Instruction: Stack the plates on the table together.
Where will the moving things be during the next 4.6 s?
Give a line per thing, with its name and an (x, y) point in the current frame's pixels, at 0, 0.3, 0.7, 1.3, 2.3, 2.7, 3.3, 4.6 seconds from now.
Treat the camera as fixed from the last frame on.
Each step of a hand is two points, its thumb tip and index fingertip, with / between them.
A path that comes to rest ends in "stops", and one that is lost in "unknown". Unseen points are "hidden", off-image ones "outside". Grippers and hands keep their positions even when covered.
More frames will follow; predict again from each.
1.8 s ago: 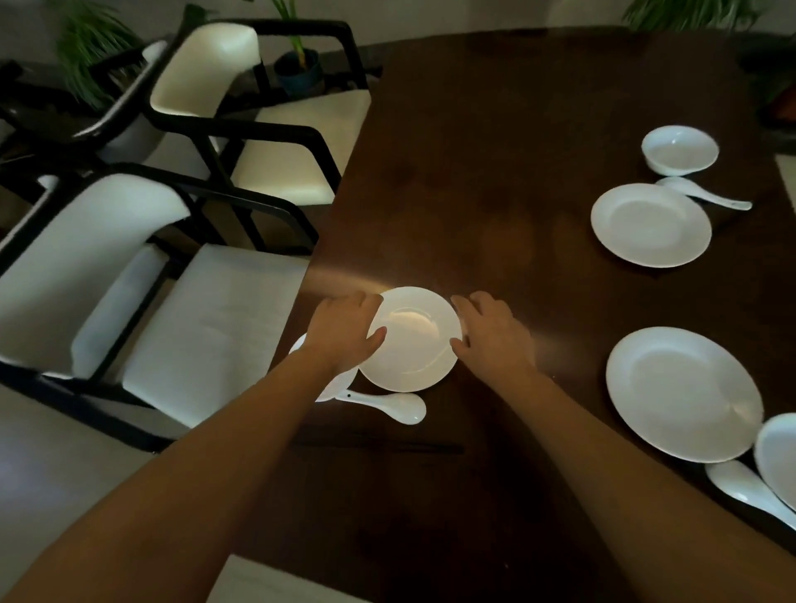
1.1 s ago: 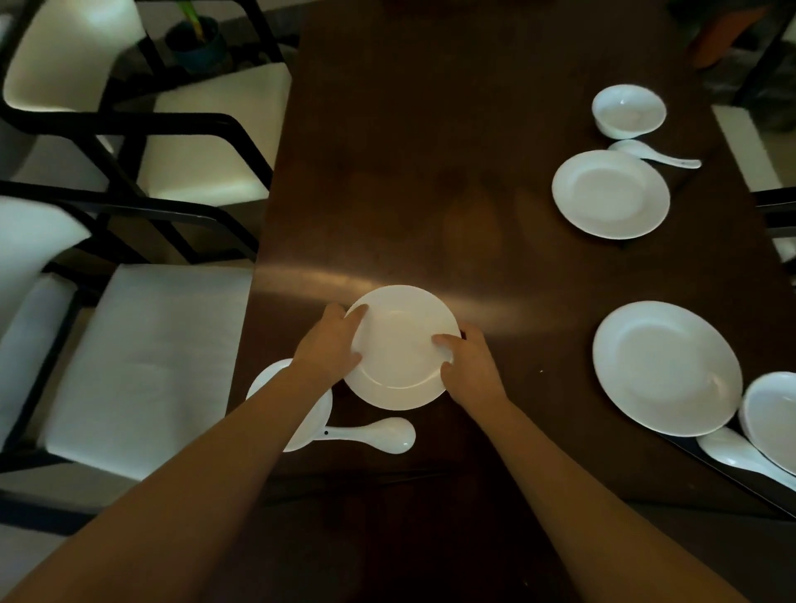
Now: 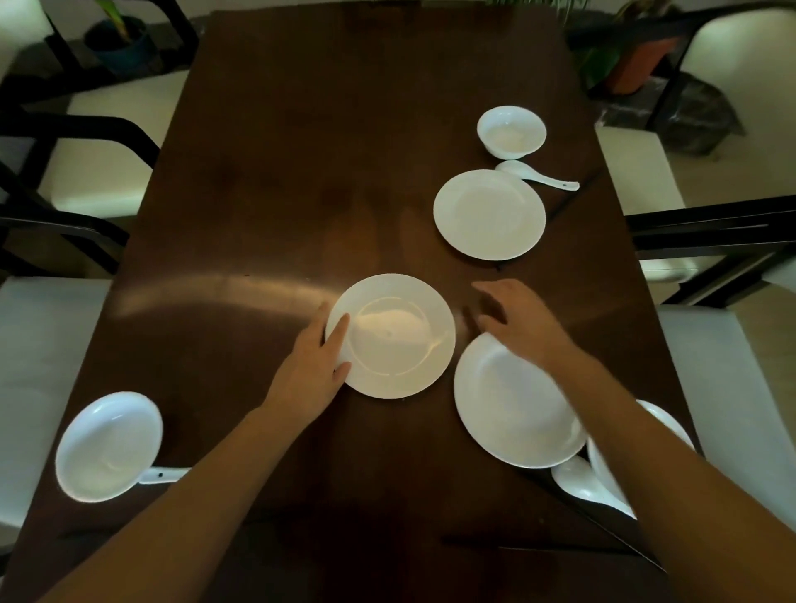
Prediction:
white plate: (517, 400) (524, 395) (527, 388) (518, 289) (396, 325) (399, 321) (407, 311) (411, 354)
white plate: (489, 214) (489, 214) (489, 214) (489, 214) (489, 214) (489, 214) (483, 220) (415, 286)
left hand: (352, 359)/(347, 309) (375, 396)/(380, 344) (375, 394)/(379, 344) (375, 383)/(371, 338) (340, 342)/(340, 322) (342, 333)/(345, 320) (353, 326)/(355, 309) (342, 303)/(359, 309)
right hand: (489, 319)/(482, 285) (551, 351)/(541, 334) (550, 340)/(544, 332) (571, 258)/(561, 243) (445, 302)/(446, 279) (521, 228)/(526, 190) (518, 220)/(524, 193) (464, 271)/(460, 249)

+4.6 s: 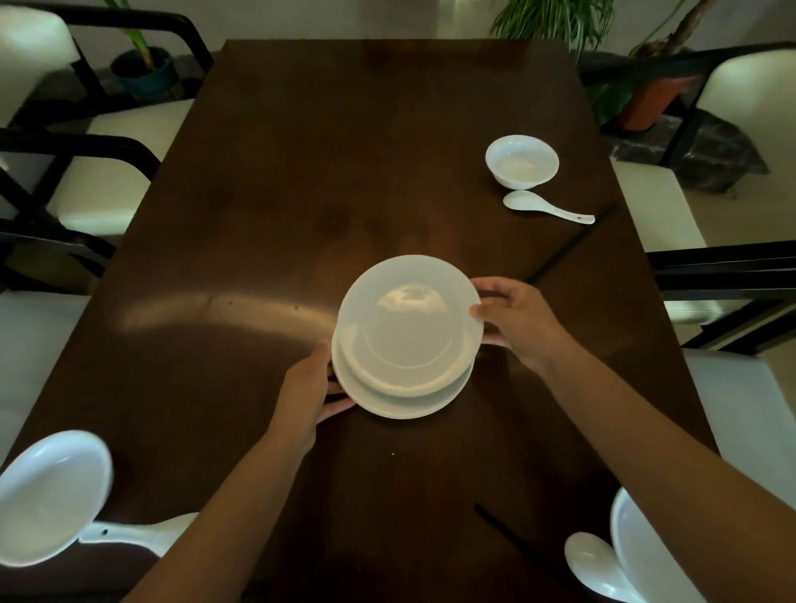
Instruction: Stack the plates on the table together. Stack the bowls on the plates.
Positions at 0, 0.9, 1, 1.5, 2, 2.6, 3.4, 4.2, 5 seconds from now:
white plate: (410, 324) (395, 361) (393, 363) (387, 389) stops
small white bowl: (644, 553) (644, 553) (644, 553) (644, 553) (692, 555) (549, 415) (399, 353) (366, 362) (366, 362)
small white bowl: (52, 497) (52, 497) (52, 497) (52, 497) (52, 497) (52, 497) (52, 497) (52, 497) (85, 440)
left hand: (330, 339)/(348, 346) (336, 375)/(331, 358) (335, 376)/(328, 360) (514, 420)/(508, 374) (637, 541)/(650, 487) (485, 411)/(489, 365) (359, 364)/(354, 327) outside (44, 450)/(59, 427)
right hand: (468, 309)/(463, 285) (452, 347)/(448, 321) (450, 348)/(451, 324) (612, 410)/(610, 375) (725, 557)/(727, 499) (583, 404)/(571, 359) (435, 326)/(430, 297) (92, 470)/(90, 428) (158, 420)/(158, 395)

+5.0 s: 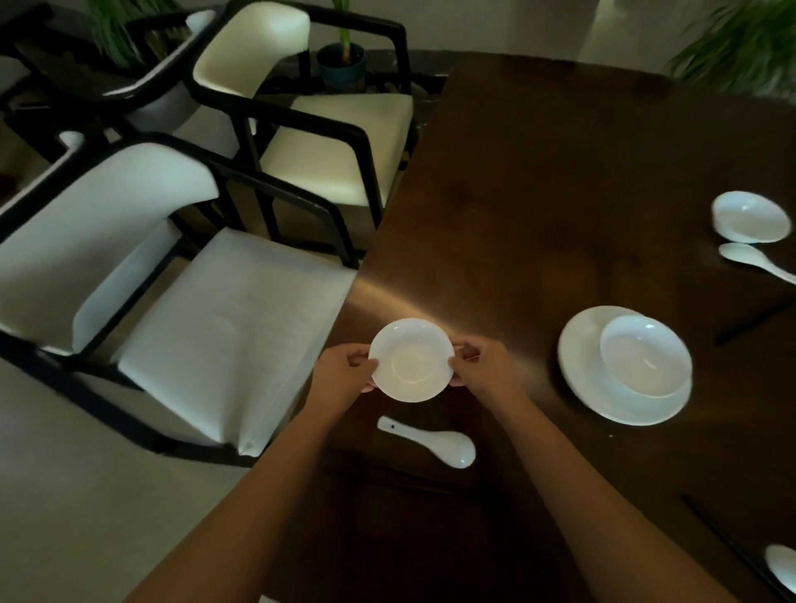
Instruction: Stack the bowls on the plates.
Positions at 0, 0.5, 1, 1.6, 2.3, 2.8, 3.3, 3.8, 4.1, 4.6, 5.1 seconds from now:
small white bowl: (412, 359) (642, 328) (641, 352) (638, 351) hidden hidden hidden (649, 355) hidden hidden hidden
small white bowl: (750, 218) (750, 218) (750, 218) (750, 218) (750, 218) (737, 219) (727, 212) (704, 290) (648, 349) (635, 352) (642, 351)
left hand: (379, 359)/(378, 346) (591, 315)/(591, 303) (595, 341)/(586, 323) (593, 339)/(583, 329) (721, 209)/(746, 179) (718, 218)/(704, 217) (693, 212)/(695, 193) (659, 281)/(666, 263) (607, 338)/(609, 316) (601, 342)/(598, 320) (568, 364)/(567, 344)
right hand: (459, 359)/(453, 341) (685, 339)/(681, 322) (675, 355)/(672, 338) (670, 356)/(669, 340) (790, 224)/(794, 199) (771, 224)/(767, 210) (768, 220)/(764, 203) (737, 303)/(743, 281) (686, 356)/(688, 334) (670, 358)/(675, 336) (649, 372)/(650, 348)

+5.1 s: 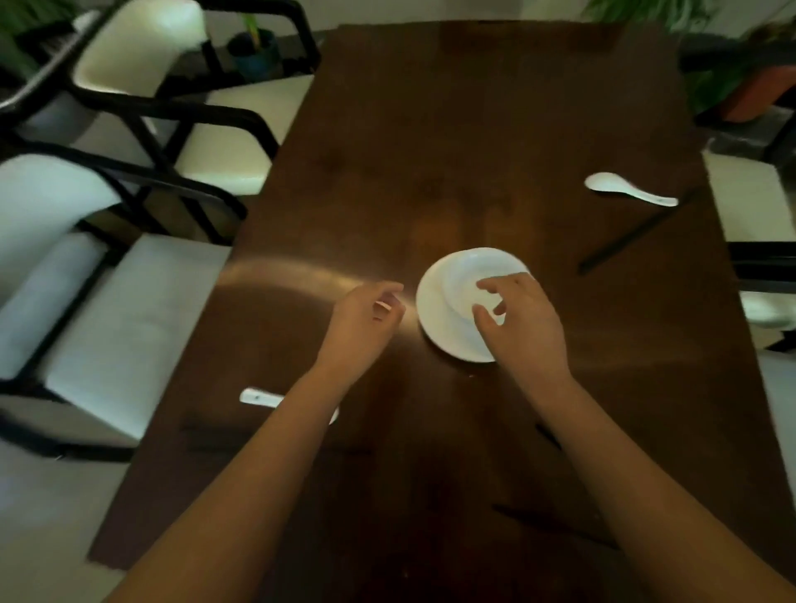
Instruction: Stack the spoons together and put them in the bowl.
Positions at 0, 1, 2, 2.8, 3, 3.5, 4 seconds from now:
white ceramic spoon: (271, 400) (316, 396) (556, 441) (556, 453) (550, 450) hidden hidden
white ceramic spoon: (646, 479) (646, 479) (663, 495) (594, 430) (581, 428) (575, 415) (591, 307)
left hand: (399, 305)/(403, 286) (283, 392)/(293, 384) (552, 463)/(556, 455) (573, 450)/(574, 436) (569, 446)/(579, 435) (571, 438)/(584, 426) (577, 320)/(580, 322)
right hand: (475, 301)/(480, 279) (318, 406)/(321, 372) (672, 515)/(674, 471) (599, 434)/(601, 439) (581, 435)/(579, 439) (596, 392)/(608, 381) (618, 270)/(618, 260)

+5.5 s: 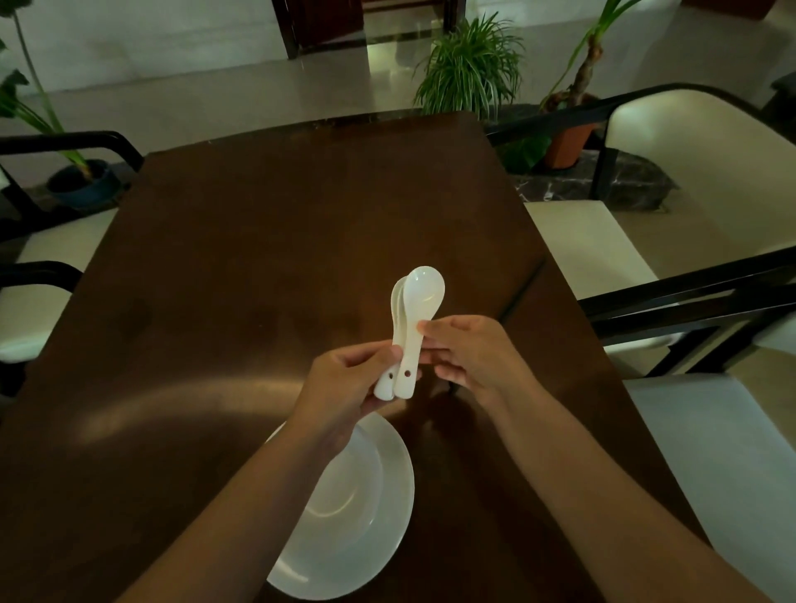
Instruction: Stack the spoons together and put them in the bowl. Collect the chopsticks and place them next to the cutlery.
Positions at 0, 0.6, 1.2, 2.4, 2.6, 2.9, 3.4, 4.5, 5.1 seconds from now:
white ceramic spoon: (415, 326) (369, 369) (282, 451) (290, 490) stops
left hand: (397, 349)/(398, 339) (347, 388)/(363, 395) (232, 485)/(243, 457) outside outside outside outside outside outside
right hand: (416, 324)/(418, 328) (400, 325)/(404, 309) (343, 426)/(343, 416) outside/(213, 596) outside outside outside outside outside

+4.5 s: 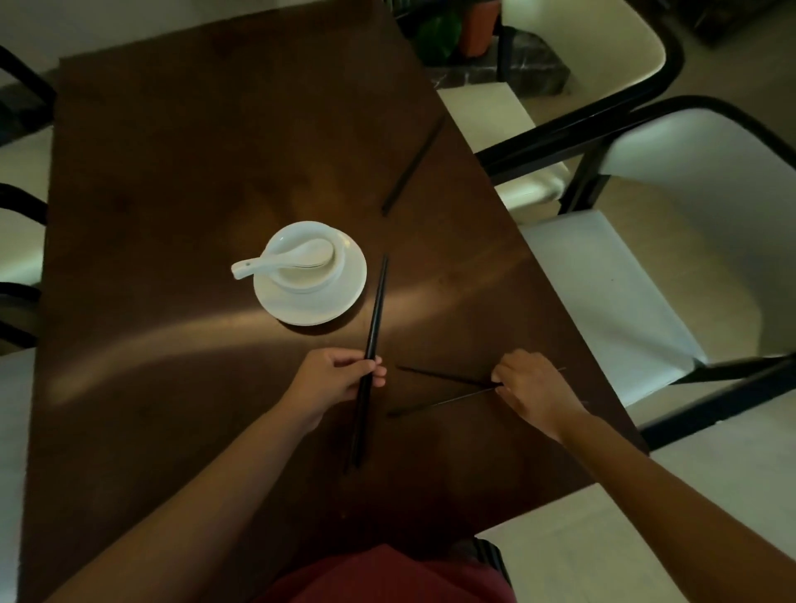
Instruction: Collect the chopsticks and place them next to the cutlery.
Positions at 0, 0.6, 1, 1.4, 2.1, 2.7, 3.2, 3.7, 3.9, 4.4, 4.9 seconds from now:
pair of black chopsticks: (371, 361) (398, 350) (391, 362) (392, 336) (365, 282) (341, 259) (374, 268) (378, 274) (380, 275) (399, 276) (403, 218)
pair of black chopsticks: (479, 387) (456, 329) (405, 351) (397, 341) (370, 281) (345, 257) (378, 262) (381, 271) (384, 272) (402, 272) (403, 211)
pair of black chopsticks: (413, 165) (413, 165) (413, 165) (413, 165) (413, 165) (404, 184) (382, 267) (385, 276) (387, 277) (404, 278) (403, 222)
left hand: (372, 362)/(381, 359) (405, 346)/(415, 352) (405, 353)/(419, 351) (396, 346)/(411, 341) (372, 285)/(382, 278) (348, 254)/(356, 249) (379, 263)/(393, 259) (386, 272)/(397, 267) (389, 276)/(398, 271) (407, 279)/(418, 273) (350, 286)/(397, 285)
right hand: (499, 391)/(496, 382) (467, 320)/(465, 325) (419, 303)/(414, 303) (399, 280)/(390, 285) (399, 180)/(408, 196) (401, 207)/(409, 207) (394, 286)/(402, 287) (400, 305)/(409, 310) (397, 308)/(407, 310) (380, 220)/(374, 238) (397, 159)/(389, 172)

